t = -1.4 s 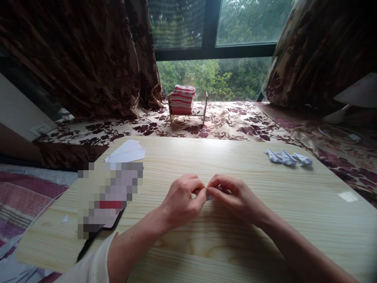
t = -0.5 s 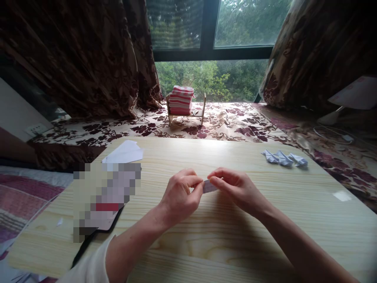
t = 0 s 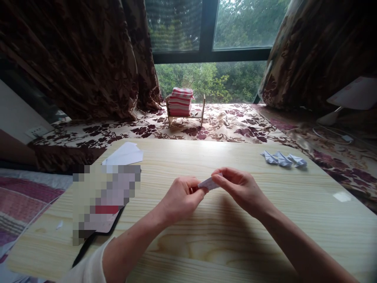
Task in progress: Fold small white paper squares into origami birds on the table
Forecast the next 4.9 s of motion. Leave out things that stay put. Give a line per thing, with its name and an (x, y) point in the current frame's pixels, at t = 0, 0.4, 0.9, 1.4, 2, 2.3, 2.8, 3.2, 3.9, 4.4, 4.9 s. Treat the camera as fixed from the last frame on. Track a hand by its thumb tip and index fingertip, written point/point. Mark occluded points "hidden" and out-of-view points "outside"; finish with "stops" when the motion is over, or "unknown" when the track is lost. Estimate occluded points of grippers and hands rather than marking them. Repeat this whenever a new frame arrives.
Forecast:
small white folded paper: (209, 184) (203, 174) (207, 172) (208, 174) (207, 175) (212, 184) (216, 175) (209, 175) (202, 173) (204, 177) (207, 181)
left hand: (208, 189)/(206, 201) (206, 182)/(204, 194) (211, 182)/(213, 188) (211, 184)/(212, 192) (212, 185)/(213, 193) (217, 194)/(218, 203) (218, 178)/(219, 171) (205, 169)/(210, 177) (195, 162)/(200, 167) (195, 161)/(199, 166) (193, 170)/(193, 154)
right hand: (212, 179)/(211, 183) (231, 163)/(231, 168) (215, 174)/(209, 174) (214, 175)/(209, 178) (213, 177)/(208, 178) (214, 180)/(211, 188) (217, 174)/(217, 182) (216, 179)/(216, 162) (213, 182)/(211, 183) (212, 184)/(211, 182) (219, 182)/(212, 177)

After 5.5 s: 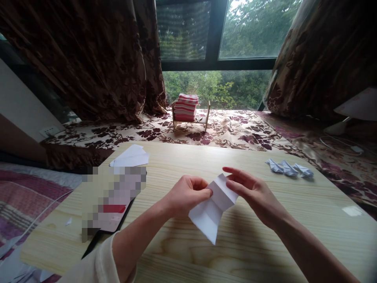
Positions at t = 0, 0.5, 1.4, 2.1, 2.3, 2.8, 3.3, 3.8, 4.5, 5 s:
right hand: (225, 181)/(220, 172) (222, 185)/(217, 185) (222, 183)/(220, 177) (226, 193)/(212, 191) (226, 193)/(212, 192) (224, 191)/(213, 190) (221, 192)/(214, 190) (224, 194)/(213, 194) stops

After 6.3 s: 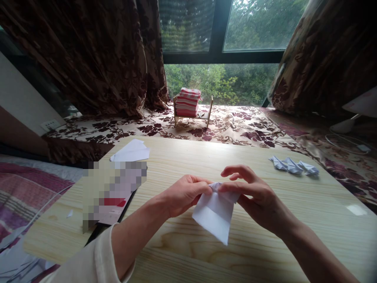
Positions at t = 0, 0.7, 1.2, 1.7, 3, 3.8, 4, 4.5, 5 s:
small white folded paper: (215, 211) (215, 211) (211, 188) (220, 193) (221, 196) (221, 196) (218, 194) (223, 197) (225, 198)
left hand: (216, 194)/(221, 197) (220, 185)/(218, 196) (210, 171)/(208, 184) (216, 175)/(216, 187) (217, 179)/(220, 186) (219, 180)/(218, 192) (216, 178)/(216, 192) (220, 182)/(218, 203) (220, 183)/(220, 201)
right hand: (231, 189)/(217, 192) (230, 190)/(216, 194) (235, 170)/(226, 178) (225, 175)/(223, 183) (223, 179)/(222, 185) (223, 179)/(222, 187) (223, 176)/(219, 178) (221, 178)/(219, 183) (235, 167)/(236, 170)

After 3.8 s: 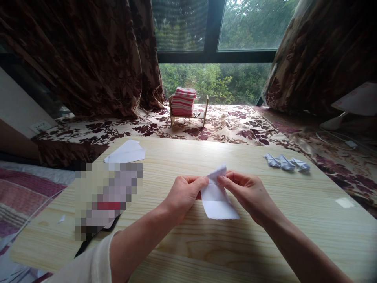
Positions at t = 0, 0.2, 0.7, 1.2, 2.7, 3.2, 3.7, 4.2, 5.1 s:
small white folded paper: (216, 195) (213, 193) (218, 196) (220, 197) (214, 188) (224, 186) (220, 191) (213, 202) (212, 205)
left hand: (213, 179)/(214, 191) (211, 177)/(212, 191) (214, 181)/(213, 201) (215, 182)/(215, 200) (210, 176)/(212, 183) (211, 174)/(210, 184) (208, 175)/(209, 182) (209, 180)/(205, 193) (207, 183)/(200, 195)
right hand: (218, 177)/(217, 185) (218, 175)/(214, 177) (215, 177)/(214, 182) (229, 166)/(230, 168) (239, 159)/(234, 165) (224, 170)/(222, 177) (220, 173)/(219, 179) (209, 181)/(207, 182) (213, 183)/(206, 182)

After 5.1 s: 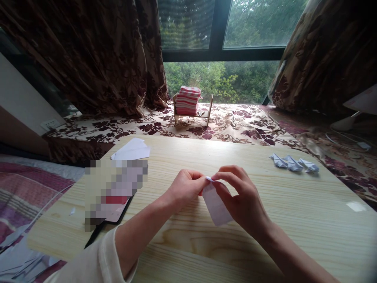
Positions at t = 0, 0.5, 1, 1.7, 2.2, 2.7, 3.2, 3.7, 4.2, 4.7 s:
left hand: (212, 181)/(205, 193) (215, 177)/(209, 188) (214, 178)/(209, 188) (215, 177)/(216, 185) (216, 178)/(216, 190) (215, 180)/(215, 191) (216, 180)/(217, 183) (214, 178)/(215, 184) (213, 180)/(214, 187) (216, 177)/(217, 184)
right hand: (218, 181)/(211, 180) (220, 182)/(210, 182) (220, 183)/(209, 181) (222, 180)/(215, 175) (219, 176)/(218, 186) (220, 176)/(218, 186) (217, 179)/(216, 189) (216, 181)/(217, 190) (217, 182)/(218, 193) (217, 179)/(217, 187)

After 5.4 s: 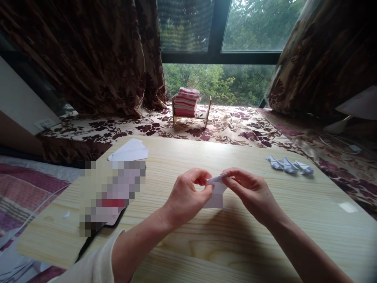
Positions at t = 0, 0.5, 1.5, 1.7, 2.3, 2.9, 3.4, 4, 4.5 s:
small white folded paper: (216, 193) (214, 203) (217, 214) (219, 215) (210, 182) (225, 163) (223, 180) (218, 193) (214, 191)
left hand: (212, 185)/(214, 184) (212, 184)/(213, 191) (212, 187)/(210, 196) (212, 183)/(211, 194) (200, 162)/(199, 162) (216, 177)/(209, 179) (215, 179)/(215, 188) (216, 185)/(214, 198) (216, 181)/(215, 191)
right hand: (223, 178)/(220, 180) (218, 183)/(217, 186) (215, 189)/(218, 201) (214, 187)/(218, 199) (221, 177)/(219, 174) (219, 178)/(217, 183) (222, 177)/(218, 178) (223, 185)/(217, 185) (224, 188)/(213, 184)

